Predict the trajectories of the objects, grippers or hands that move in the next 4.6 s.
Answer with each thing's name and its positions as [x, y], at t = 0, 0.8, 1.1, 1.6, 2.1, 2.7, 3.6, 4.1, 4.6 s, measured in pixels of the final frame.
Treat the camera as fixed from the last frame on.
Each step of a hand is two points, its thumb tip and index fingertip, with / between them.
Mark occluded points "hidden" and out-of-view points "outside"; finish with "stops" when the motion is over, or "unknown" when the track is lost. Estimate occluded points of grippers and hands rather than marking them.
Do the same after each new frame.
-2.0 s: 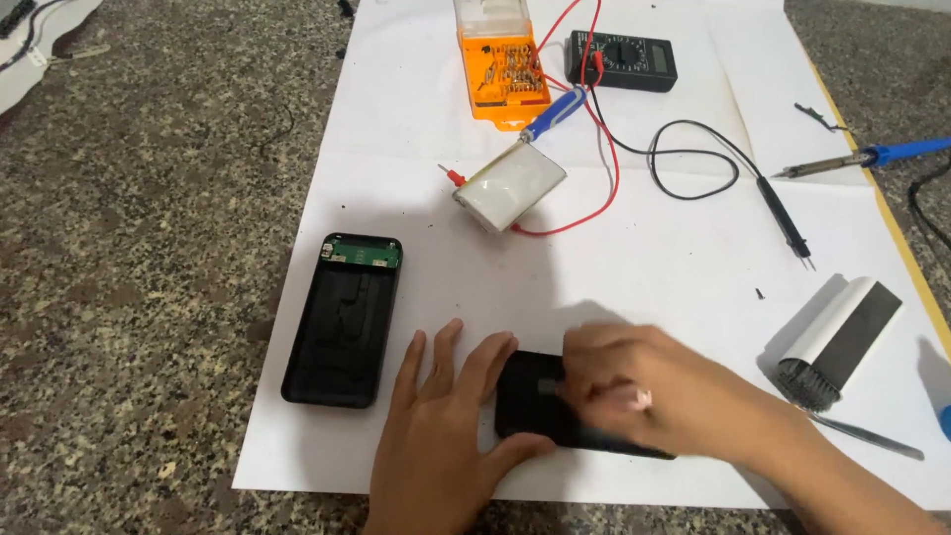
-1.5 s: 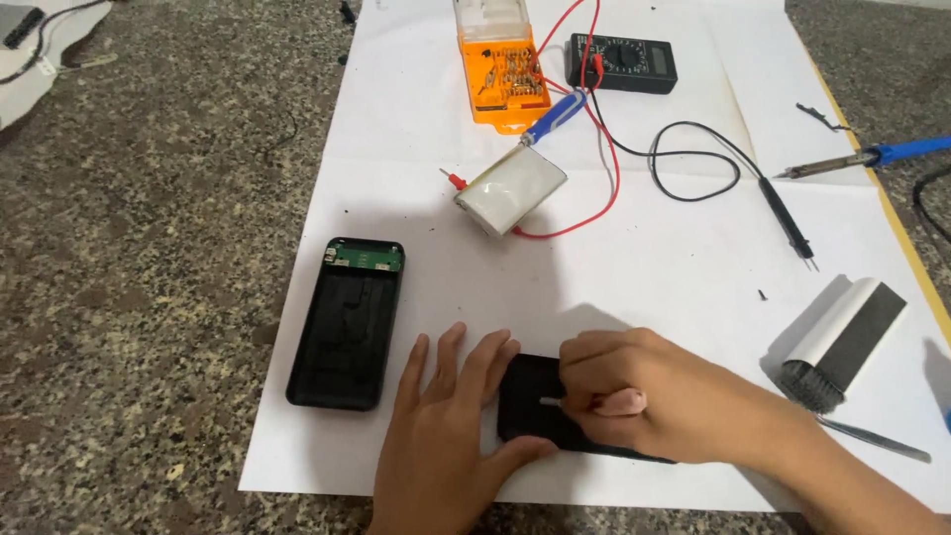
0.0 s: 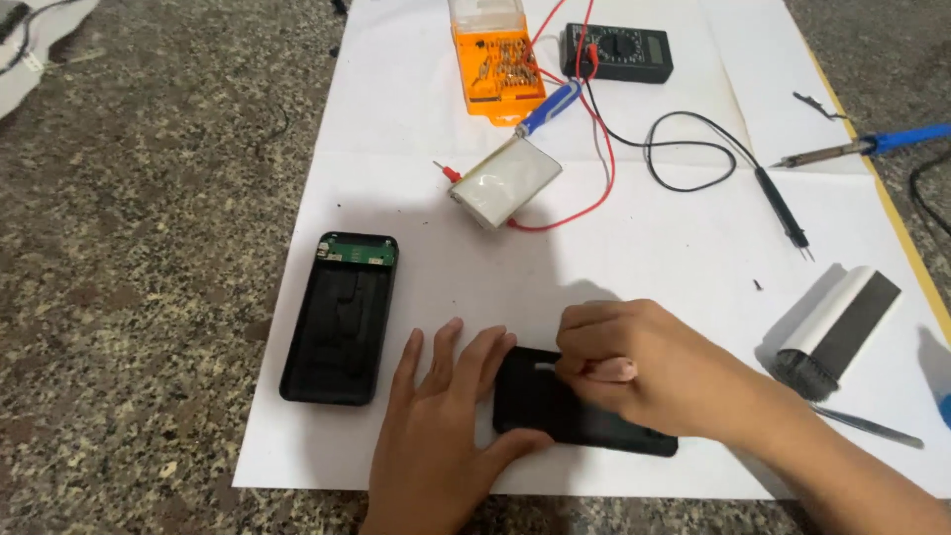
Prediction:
pink-handled scraper tool: [594, 369] [610, 392] [602, 378] [595, 383] [594, 388] [589, 391] [587, 362] [582, 356] [578, 386]
right hand: [575, 364]/[599, 387] [591, 376]/[598, 421] [603, 376]/[602, 399] [595, 375]/[572, 405] [578, 408]/[591, 420] [558, 409]/[576, 419] [580, 376]/[593, 392] [563, 371]/[584, 384] [542, 411]/[584, 408]

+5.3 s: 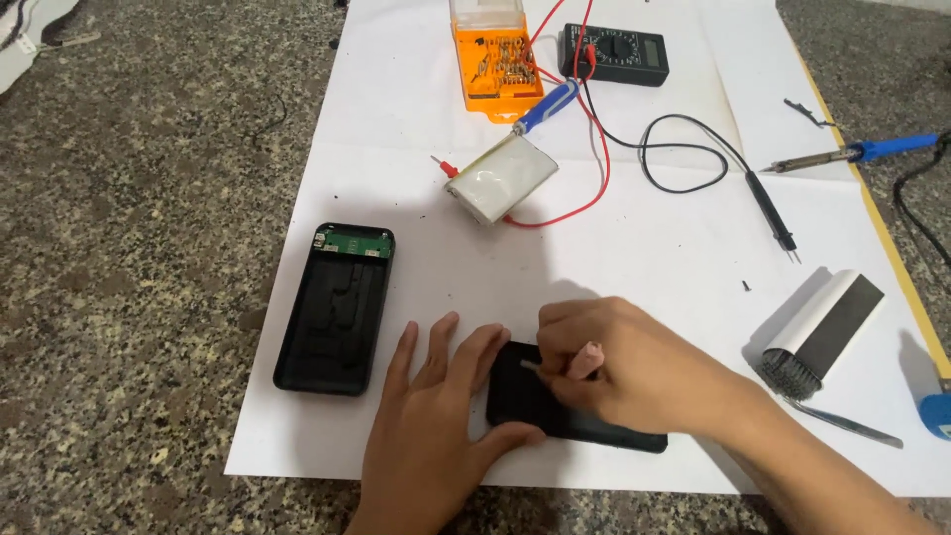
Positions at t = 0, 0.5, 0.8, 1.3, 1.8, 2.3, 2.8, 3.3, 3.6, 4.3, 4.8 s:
pink-handled scraper tool: [575, 364] [577, 375] [578, 371] [573, 387] [582, 359] [576, 396] [621, 374] [590, 373] [595, 370] [596, 401] [600, 368]
right hand: [568, 383]/[576, 391] [561, 395]/[574, 401] [565, 391]/[574, 396] [560, 406]/[573, 413] [570, 369]/[584, 391] [536, 417]/[591, 409] [572, 385]/[573, 388] [560, 378]/[565, 383] [564, 372]/[583, 384] [549, 421]/[578, 430] [565, 380]/[603, 398]

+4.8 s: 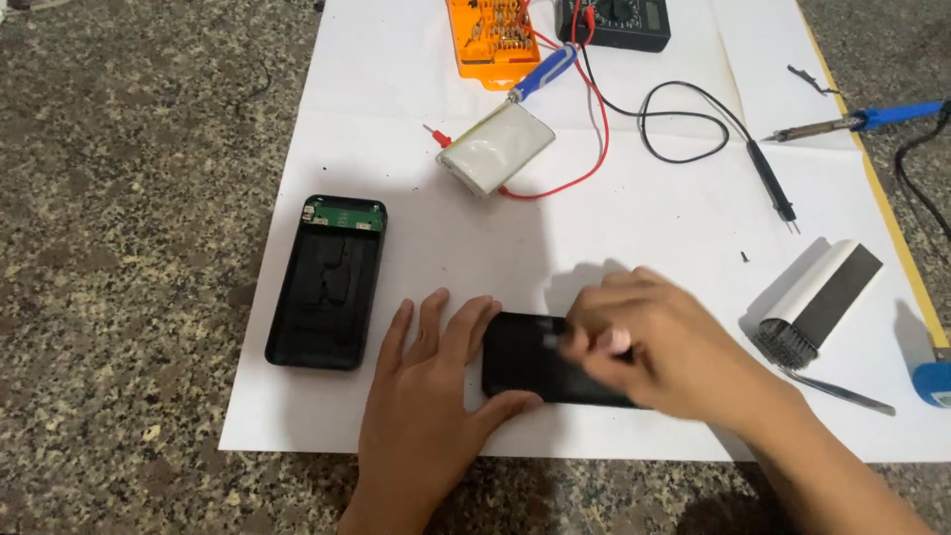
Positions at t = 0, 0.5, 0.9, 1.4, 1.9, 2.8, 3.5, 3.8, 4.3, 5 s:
pink-handled scraper tool: [597, 342] [598, 338] [583, 341] [581, 328] [585, 349] [583, 339] [580, 336] [583, 332] [578, 328] [565, 367]
right hand: [562, 354]/[599, 372] [566, 352]/[587, 367] [551, 345]/[593, 365] [548, 335]/[577, 347] [562, 362]/[584, 378] [546, 351]/[579, 365] [563, 355]/[561, 361] [548, 342]/[579, 354] [545, 341]/[562, 354] [528, 397]/[572, 399]

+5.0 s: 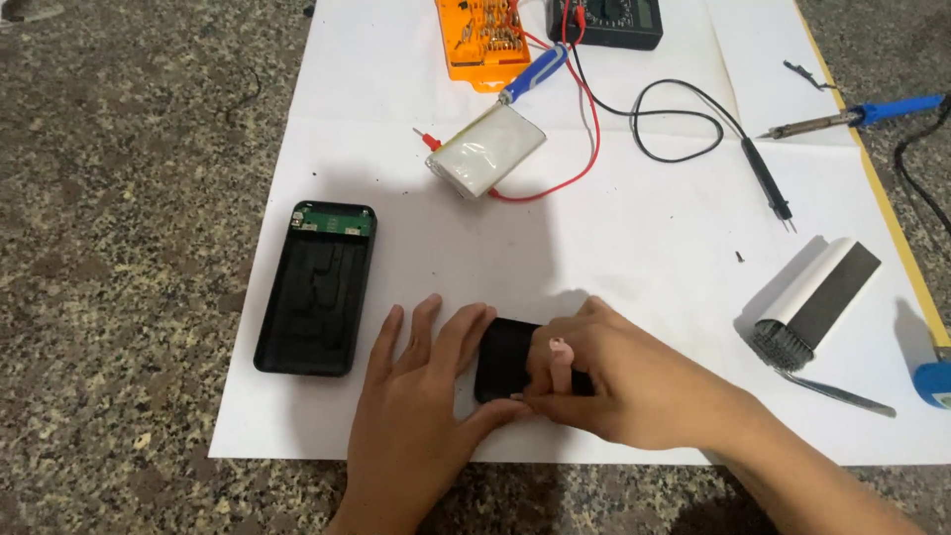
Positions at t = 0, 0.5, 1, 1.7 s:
pink-handled scraper tool: [559, 370] [566, 355] [559, 363] [618, 297]
black plastic power bank cover: [563, 372] [563, 374] [562, 373] [544, 344]
left hand: [528, 405]/[483, 311] [531, 406]/[481, 314] [530, 409]/[483, 312] [514, 380]/[465, 303]
right hand: [522, 400]/[566, 402] [527, 381]/[570, 386] [528, 393]/[559, 407] [575, 317]/[570, 329]

